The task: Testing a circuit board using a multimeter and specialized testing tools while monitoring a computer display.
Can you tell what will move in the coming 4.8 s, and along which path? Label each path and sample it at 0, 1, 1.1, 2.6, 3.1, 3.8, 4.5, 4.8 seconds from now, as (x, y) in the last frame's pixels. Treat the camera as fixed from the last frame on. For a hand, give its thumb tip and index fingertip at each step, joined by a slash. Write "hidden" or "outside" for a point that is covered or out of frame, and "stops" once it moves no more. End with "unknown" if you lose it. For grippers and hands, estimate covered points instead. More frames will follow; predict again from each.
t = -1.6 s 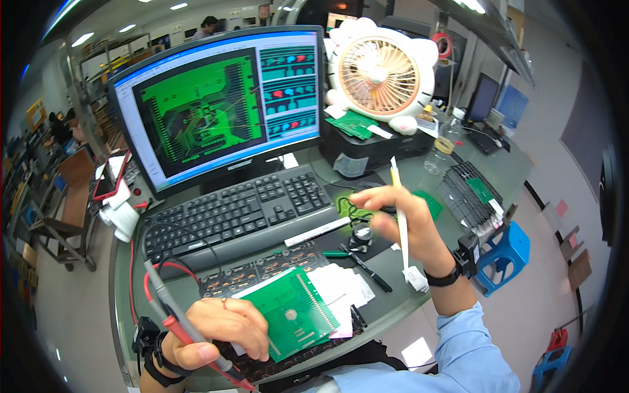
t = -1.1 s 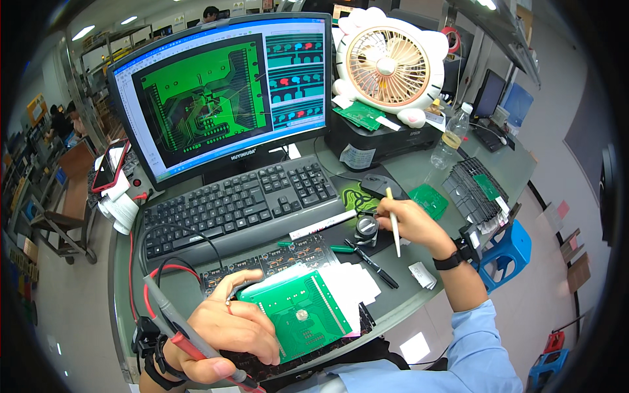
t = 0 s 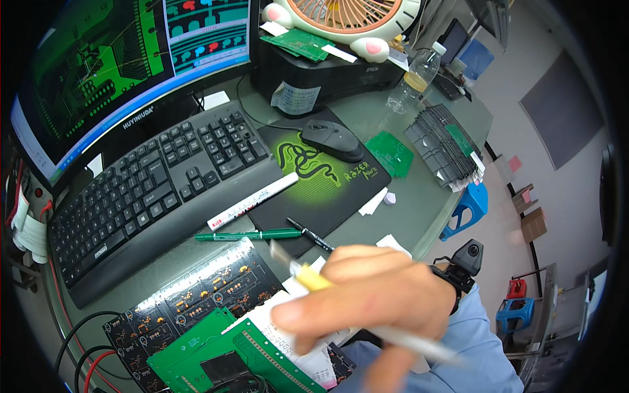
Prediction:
white and yellow craft knife: (359, 309) hidden hidden hidden outside outside hidden hidden
black magnifying loupe: (241, 382) (225, 383) (225, 382) (213, 383) (227, 380) (221, 382) stops
green circuit board with paper tag: (263, 362) (258, 363) (257, 359) (255, 359) (261, 365) (249, 361) stops
right hand: (357, 382)/(286, 341) outside outside outside outside outside/(304, 389) unknown

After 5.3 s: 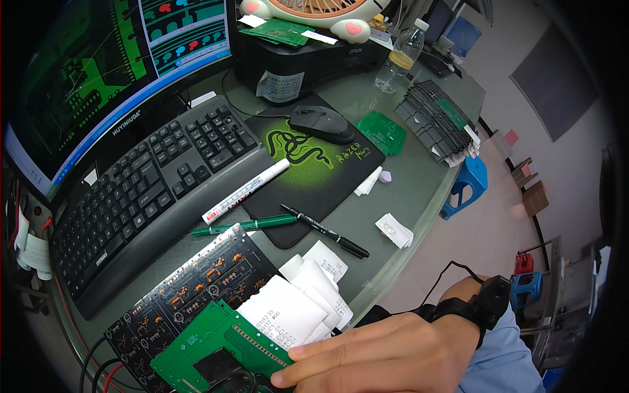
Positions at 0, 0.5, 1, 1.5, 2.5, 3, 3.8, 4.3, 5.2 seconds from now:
white and yellow craft knife: hidden hidden hidden hidden hidden (380, 338) (362, 169) (423, 181) (531, 204)
black magnifying loupe: (233, 380) (230, 379) (229, 379) (230, 382) (232, 381) outside (342, 174) (338, 168) (338, 168)
black marker pen: (325, 231) (325, 231) (325, 231) (325, 231) (325, 231) (325, 231) (325, 231) (380, 198) (460, 289)
black marker cap: (355, 248) (355, 248) (355, 248) (355, 248) (355, 248) (355, 248) (355, 248) (357, 259) outside
green circuit board with paper tag: (249, 356) (245, 354) (246, 353) (247, 356) (247, 352) (250, 378) outside (239, 389) (239, 389)
right hand: outside outside outside/(312, 382) outside outside/(321, 385) outside/(290, 378) (333, 196)/(349, 170) (372, 220)/(367, 174) (500, 309)/(413, 228)

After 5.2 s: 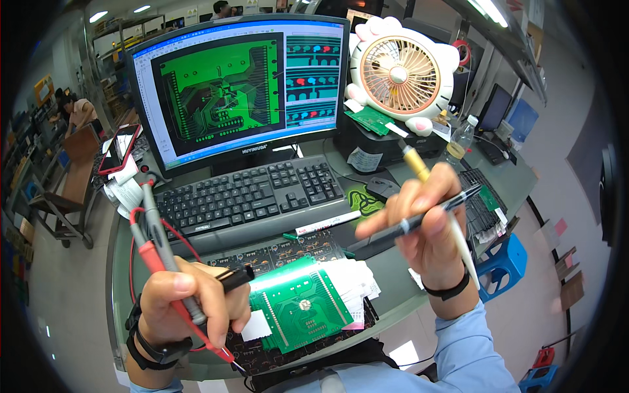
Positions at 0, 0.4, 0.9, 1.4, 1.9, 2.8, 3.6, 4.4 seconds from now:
red and grey multimeter probes: (175, 280) (199, 313) (197, 314) (184, 310) (161, 281) (150, 256) (183, 269) (222, 288)
white and yellow craft knife: (442, 208) (386, 279) (384, 276) (349, 273) (400, 246) (391, 125) (387, 182) (352, 183)
black marker pen: (413, 222) (375, 278) (371, 273) (329, 259) (383, 255) (387, 265) stops
black marker cap: (236, 278) (272, 325) (272, 321) (252, 296) (388, 267) (395, 263) stops
green circuit board with paper tag: (303, 307) (305, 307) (304, 308) (312, 323) (312, 323) (381, 106) (375, 117) (375, 117)
left hand: (191, 284)/(229, 349) (231, 346)/(261, 368) (230, 344)/(262, 366) (196, 321)/(248, 355) (144, 252)/(206, 282) (138, 219)/(172, 251) (175, 233)/(209, 244) (266, 293)/(259, 274)
right hand: (425, 229)/(408, 217) (347, 293)/(353, 284) (345, 286)/(351, 276) (288, 296)/(294, 271) (364, 243)/(378, 229) (375, 122)/(394, 113) (361, 176)/(364, 169) (333, 177)/(330, 177)

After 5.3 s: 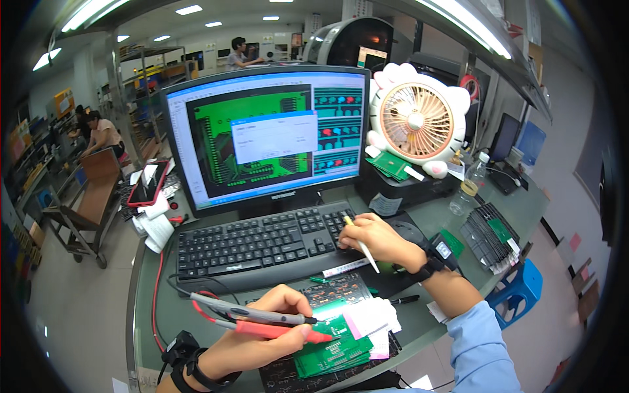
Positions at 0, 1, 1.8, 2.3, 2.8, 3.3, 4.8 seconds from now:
red and grey multimeter probes: (263, 323) (174, 262) (173, 265) (173, 266) (170, 269) (219, 310) (236, 347)
white and yellow craft knife: (361, 243) (315, 337) (406, 295) (398, 307) (395, 297) (426, 260) (383, 302)
black marker pen: (405, 300) hidden hidden hidden (383, 300) (404, 266) (376, 299)
black marker cap: (411, 299) hidden hidden hidden hidden (354, 294) (296, 351)
green circuit board with paper tag: (329, 341) (316, 352) (350, 313) (341, 332) (339, 339) stops
left hand: (309, 329)/(304, 314) (174, 245)/(183, 248) (176, 248)/(184, 250) (173, 249)/(182, 250) (170, 251)/(177, 252) (210, 285)/(277, 318) (278, 375)/(293, 390)
right hand: (344, 243)/(346, 240) (325, 365)/(300, 332) (380, 345)/(380, 307) (395, 364)/(379, 316) (390, 301)/(392, 292) (395, 283)/(397, 264) (350, 314)/(355, 306)

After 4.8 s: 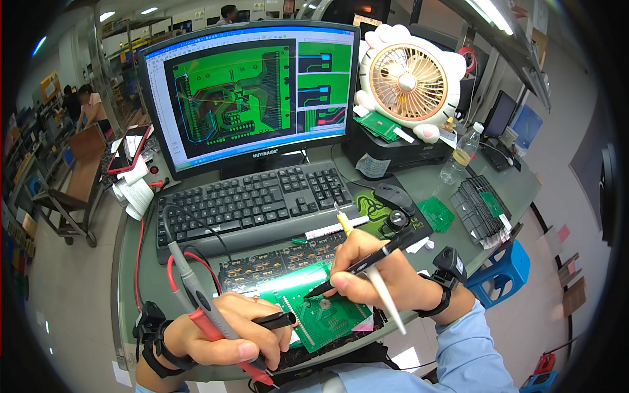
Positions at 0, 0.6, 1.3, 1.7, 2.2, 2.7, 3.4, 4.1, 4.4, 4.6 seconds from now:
red and grey multimeter probes: (209, 316) (203, 304) (170, 285) (152, 277) (161, 269) (220, 262) (251, 274) (253, 274) (255, 269) (252, 267)
white and yellow craft knife: (370, 269) (340, 276) (381, 269) (401, 222) (399, 129) (389, 182) (377, 192) (347, 179) (336, 201) (352, 186)
black marker pen: (362, 265) (328, 265) hidden hidden (375, 248) stops
black marker cap: (276, 320) (268, 296) hidden hidden (394, 258) stops
green circuit board with paper tag: (322, 309) (322, 325) (326, 309) (340, 231) (380, 123) stops
left hand: (253, 348)/(273, 364) (235, 335)/(267, 361) (146, 256)/(218, 298) (129, 241)/(191, 287) (143, 238)/(188, 271) (235, 249)/(262, 254) (304, 290)/(291, 275) (306, 289)/(294, 278) (313, 288)/(301, 279) (310, 289)/(301, 277)
right hand: (334, 281)/(340, 272) (295, 311)/(290, 286) (374, 326)/(354, 272) (372, 268)/(377, 222) (381, 133)/(398, 118) (366, 180)/(371, 171) (353, 183)/(351, 178) (337, 172)/(337, 172) (320, 196)/(321, 193) (336, 179)/(342, 178)

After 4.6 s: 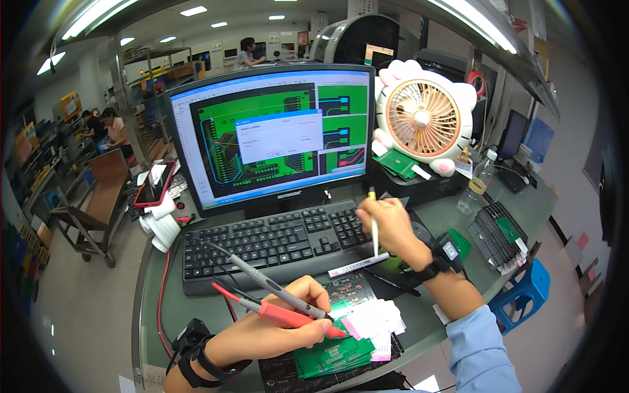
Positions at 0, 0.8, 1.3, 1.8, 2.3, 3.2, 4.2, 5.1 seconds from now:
red and grey multimeter probes: (279, 303) (208, 277) (211, 275) (207, 275) (207, 277) (203, 277) (225, 324) (244, 347)
white and yellow craft knife: (374, 223) (402, 229) (367, 308) (379, 312) (384, 315) (398, 285) (433, 248) (395, 309)
black marker pen: (392, 283) (392, 283) hidden hidden hidden (380, 276) (400, 263) (378, 307)
black marker cap: (411, 291) (411, 291) hidden hidden hidden hidden (271, 327) (298, 357)
left hand: (332, 323)/(324, 312) (228, 275)/(241, 283) (234, 278)/(247, 283) (229, 274)/(242, 280) (230, 276)/(243, 283) (225, 273)/(238, 280) (245, 333)/(268, 383) (269, 373)/outside
right hand: (358, 217)/(363, 216) (386, 220)/(385, 218) (348, 346)/(330, 300) (369, 362)/(348, 307) (371, 365)/(361, 319) (395, 286)/(400, 278) (398, 263)/(399, 246) (355, 326)/(364, 314)

